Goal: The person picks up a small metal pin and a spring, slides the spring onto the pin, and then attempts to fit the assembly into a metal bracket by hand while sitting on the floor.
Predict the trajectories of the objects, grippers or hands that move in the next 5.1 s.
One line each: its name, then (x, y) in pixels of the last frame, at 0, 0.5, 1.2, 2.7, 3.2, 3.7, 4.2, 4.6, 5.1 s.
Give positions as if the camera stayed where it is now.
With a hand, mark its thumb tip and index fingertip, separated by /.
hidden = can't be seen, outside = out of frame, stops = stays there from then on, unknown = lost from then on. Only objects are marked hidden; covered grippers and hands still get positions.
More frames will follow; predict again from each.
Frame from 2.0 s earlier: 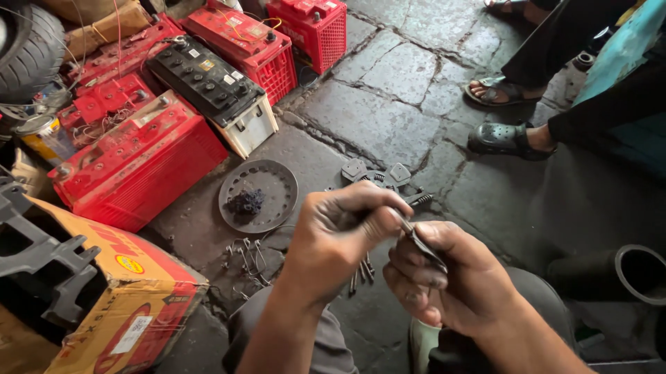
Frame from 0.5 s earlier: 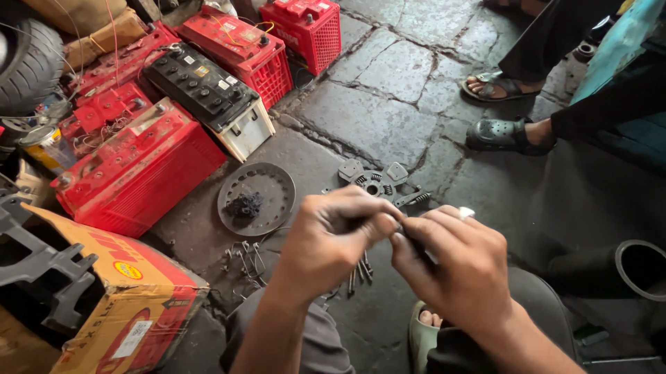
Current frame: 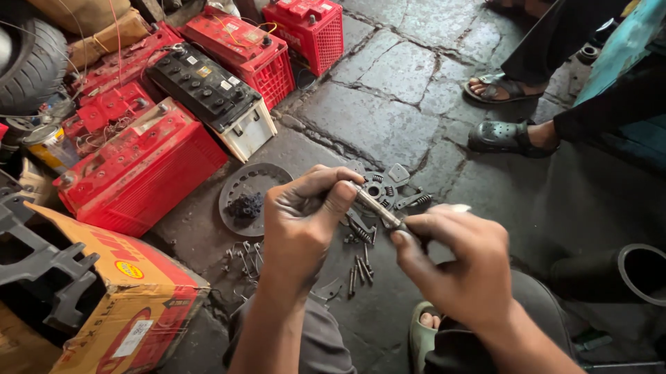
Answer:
small metal pin: (373, 205) (387, 216) (358, 181) (380, 188) (380, 196) (384, 201) (375, 186) (373, 198) (379, 205)
small dark piece of sandpaper: (408, 235) (417, 244) (478, 183) (431, 204) (426, 204) (540, 164) (427, 206) (420, 205) (391, 229)
left hand: (360, 187)/(365, 181) (377, 203)/(383, 197) (332, 161)/(345, 156) (386, 194)/(385, 176) (385, 194)/(383, 174) (372, 180)/(380, 178) (358, 175)/(357, 173) (359, 188)/(356, 185) (369, 196)/(359, 188)
right hand: (403, 233)/(407, 228) (414, 228)/(407, 252) (494, 173)/(476, 195) (438, 202)/(433, 171) (433, 203)/(437, 202) (529, 192)/(523, 171) (449, 215)/(441, 201) (430, 210)/(428, 191) (422, 212)/(405, 205)

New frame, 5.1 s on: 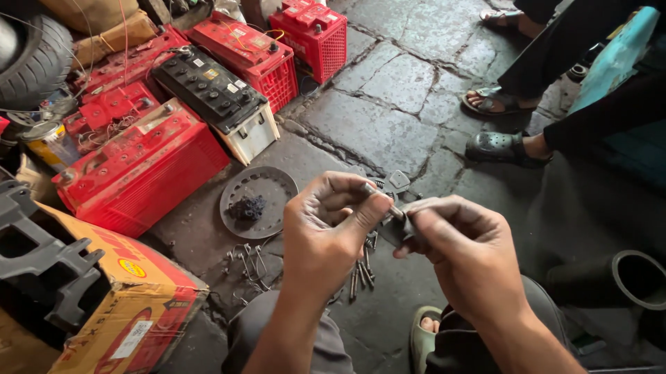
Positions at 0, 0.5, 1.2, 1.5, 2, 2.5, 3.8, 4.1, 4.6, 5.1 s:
small metal pin: (389, 206) (387, 205) (386, 206) (391, 206) (393, 212) (392, 214) (403, 219) (404, 218) (401, 217) (397, 209)
small dark piece of sandpaper: (400, 230) (400, 228) (398, 232) (401, 232) (398, 235) (400, 237) (403, 240) (401, 240) (398, 241) (417, 227)
left hand: (381, 196)/(370, 188) (379, 200)/(381, 179) (374, 201)/(377, 177) (380, 198)/(370, 162) (388, 204)/(371, 161) (381, 205)/(369, 169) (400, 217)/(396, 188) (402, 215)/(397, 176) (396, 217)/(393, 184) (380, 194)/(380, 177)
right hand: (430, 213)/(413, 207) (406, 226)/(399, 219) (410, 225)/(396, 227) (411, 222)/(395, 227) (410, 226)/(392, 228) (409, 228)/(392, 229) (415, 229)/(398, 229) (414, 230)/(396, 229) (412, 230)/(397, 233) (412, 230)/(422, 211)

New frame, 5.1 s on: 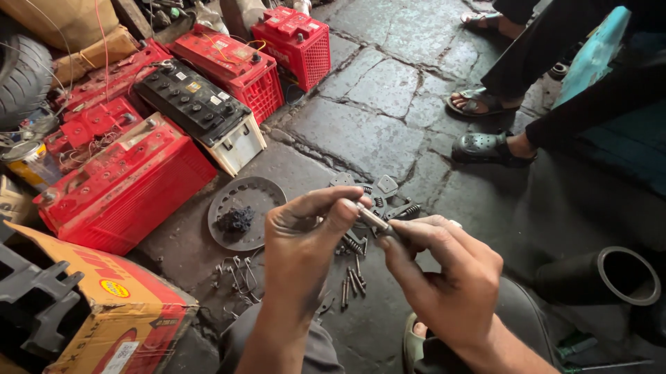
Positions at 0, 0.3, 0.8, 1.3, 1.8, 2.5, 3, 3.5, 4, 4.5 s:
small metal pin: (371, 218) (370, 215) (366, 217) (364, 216) (378, 223) (371, 224) (365, 226) (377, 218) (366, 228) (351, 160)
small dark piece of sandpaper: (391, 235) (388, 231) (385, 228) (379, 231) hidden hidden (383, 244) (401, 239) (387, 244) (366, 173)
left hand: (354, 204)/(355, 187) (352, 197)/(356, 190) (348, 190)/(354, 202) (348, 193)/(356, 192) (374, 214)/(377, 217) (372, 224)/(371, 233) (349, 203)/(355, 199) (364, 205)/(372, 199) (383, 222)/(389, 214) (338, 147)/(344, 147)
right hand: (387, 238)/(395, 219) (386, 237)/(391, 219) (377, 231)/(385, 217) (375, 237)/(379, 246) (385, 235)/(393, 245) (378, 255)/(388, 255) (389, 250)/(392, 259) (394, 244)/(397, 263) (397, 230)/(404, 254) (362, 182)/(374, 178)

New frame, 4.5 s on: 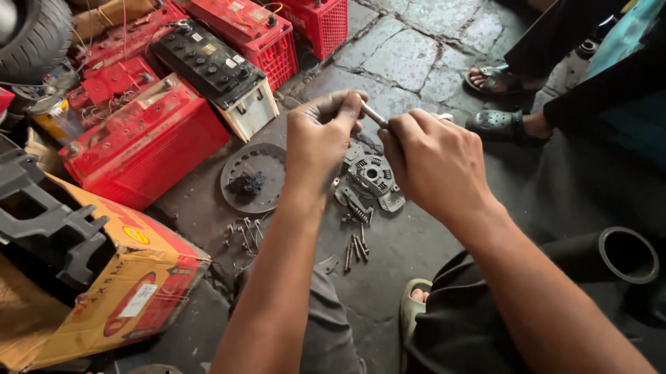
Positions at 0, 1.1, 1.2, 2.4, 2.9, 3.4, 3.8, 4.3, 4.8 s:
small metal pin: (373, 114) (388, 146) (389, 146) hidden hidden hidden hidden hidden hidden
small dark piece of sandpaper: (387, 128) (396, 152) (397, 152) (394, 163) (397, 160) (390, 168) stops
left hand: (360, 100)/(366, 102) (383, 145)/(387, 133) (385, 147)/(389, 133) (387, 146)/(382, 145) (386, 146)/(384, 149) stops
right hand: (383, 136)/(395, 134) (397, 160)/(398, 143) (397, 160)/(396, 147) (395, 158)/(389, 155) (386, 165)/(393, 155) (391, 163)/(388, 158) (388, 168)/(387, 157) (392, 159)/(387, 154) (389, 166)/(384, 160)

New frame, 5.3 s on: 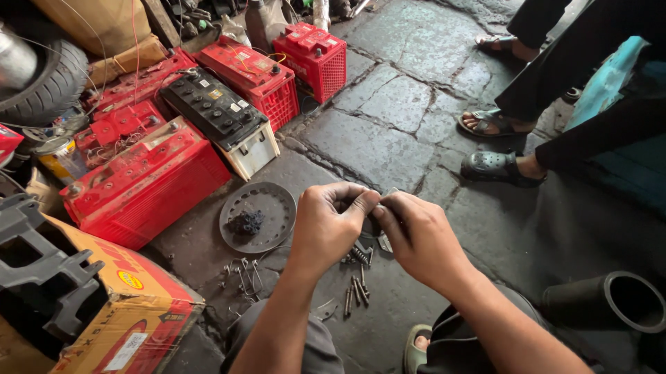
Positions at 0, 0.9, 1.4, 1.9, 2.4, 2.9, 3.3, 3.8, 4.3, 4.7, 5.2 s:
small metal pin: hidden (371, 199) (367, 198) (384, 208) (374, 200) (374, 198) (374, 197) (406, 219) (394, 207) (386, 199) (378, 202)
small dark piece of sandpaper: (376, 217) (384, 210) (380, 222) (384, 218) (388, 214) (404, 226) (398, 220) (418, 219) (388, 222) (411, 221) (393, 221)
left hand: (375, 192)/(374, 198) (362, 188)/(367, 187) (355, 181)/(361, 182) (379, 202)/(382, 199) (363, 183)/(368, 181) (389, 202)/(396, 198) (359, 176)/(364, 175) (389, 198)/(396, 192) (378, 196)/(379, 195) (375, 187)/(380, 181) (389, 203)/(390, 202)
right hand: (377, 210)/(381, 210) (377, 213)/(383, 220) (379, 211)/(378, 224) (382, 220)/(386, 223) (384, 217)/(386, 226) (403, 215)/(397, 224) (387, 220)/(396, 220) (413, 204)/(409, 229) (385, 222)/(395, 218) (403, 207)/(403, 233) (392, 219)/(392, 218)

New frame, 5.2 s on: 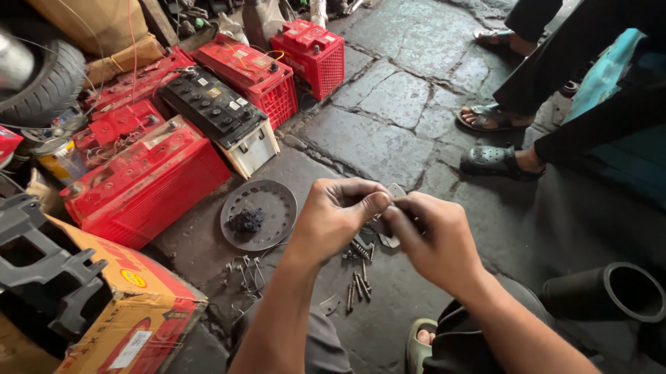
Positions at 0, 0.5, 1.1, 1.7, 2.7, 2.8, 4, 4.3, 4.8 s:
small metal pin: (376, 196) (369, 199) (369, 195) (364, 195) (382, 208) (390, 212) (376, 195) (384, 201) (378, 194)
small dark piece of sandpaper: (391, 215) (385, 218) (399, 220) (389, 211) (398, 227) (409, 225) (393, 210) (408, 220) (398, 213)
left hand: (387, 197)/(388, 196) (359, 174)/(356, 182) (359, 175)/(363, 175) (346, 171)/(347, 187) (375, 199)/(386, 193) (381, 205)/(391, 197) (367, 178)/(367, 185) (375, 194)/(384, 188) (364, 175)/(366, 180)
right hand: (390, 213)/(390, 212) (376, 220)/(385, 216) (390, 208)/(383, 231) (382, 216)/(391, 208) (392, 213)/(391, 234) (395, 209)/(397, 232) (388, 216)/(393, 201) (403, 205)/(402, 232) (390, 215)/(396, 199)

